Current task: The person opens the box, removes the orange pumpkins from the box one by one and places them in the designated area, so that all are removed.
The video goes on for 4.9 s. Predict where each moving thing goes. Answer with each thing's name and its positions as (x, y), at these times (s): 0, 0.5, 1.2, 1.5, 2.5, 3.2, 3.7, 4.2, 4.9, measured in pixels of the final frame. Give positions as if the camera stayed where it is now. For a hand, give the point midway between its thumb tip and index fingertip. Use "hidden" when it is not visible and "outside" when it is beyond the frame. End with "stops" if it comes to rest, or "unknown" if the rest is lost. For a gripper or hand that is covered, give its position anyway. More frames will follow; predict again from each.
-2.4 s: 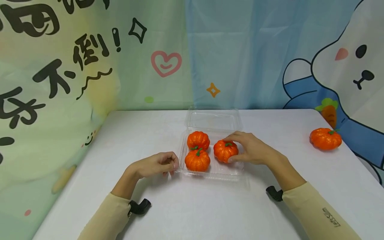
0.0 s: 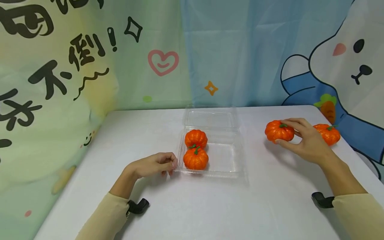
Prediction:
small orange pumpkin: (280, 131) (292, 129) (299, 136) (301, 137) (300, 139) stops
right hand: (281, 133) (295, 129) (304, 135) (305, 135) (301, 134) (289, 121) (276, 121) (261, 122) (240, 126)

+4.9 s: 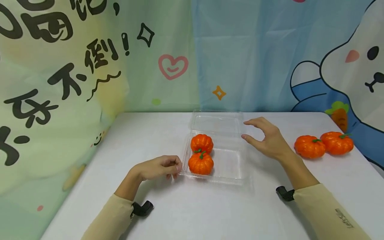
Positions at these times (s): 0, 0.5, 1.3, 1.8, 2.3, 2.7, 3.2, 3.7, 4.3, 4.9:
small orange pumpkin: (202, 143) (202, 143) (202, 143) (202, 143) (201, 143) (203, 144) (205, 141) (211, 139) (218, 135) (240, 128)
right hand: (248, 130) (231, 133) (215, 140) (209, 143) (208, 144) (208, 144) (209, 143) (216, 141) (224, 138) (247, 130)

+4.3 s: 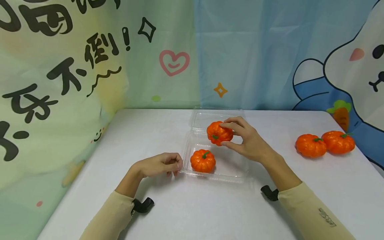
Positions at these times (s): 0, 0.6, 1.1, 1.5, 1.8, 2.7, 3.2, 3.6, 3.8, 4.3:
small orange pumpkin: (220, 133) (242, 127) (249, 128) (258, 131) (264, 134) (278, 140) (282, 141) stops
right hand: (225, 136) (248, 128) (256, 130) (265, 131) (271, 133) (284, 137) (289, 139) stops

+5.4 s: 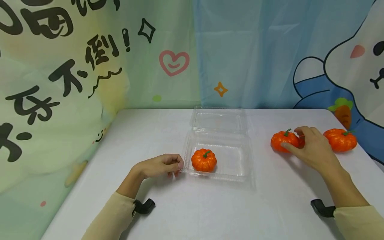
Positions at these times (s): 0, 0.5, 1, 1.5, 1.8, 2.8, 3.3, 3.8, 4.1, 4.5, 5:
right hand: (291, 138) (290, 136) (285, 133) (275, 131) (263, 130) (236, 136) (226, 142) (219, 149) (215, 154) (212, 160) (211, 160)

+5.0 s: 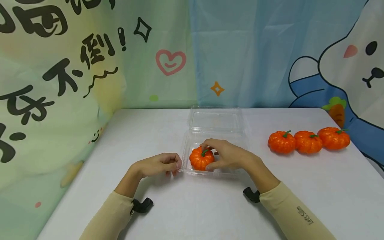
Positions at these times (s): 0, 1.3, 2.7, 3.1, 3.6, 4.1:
small orange pumpkin: (202, 159) (224, 141) (252, 131) (261, 133) (260, 141) hidden
left hand: (185, 167) (184, 167) (181, 166) (179, 167) (177, 167) unknown
right hand: (208, 159) (228, 143) (255, 133) (264, 134) (263, 142) unknown

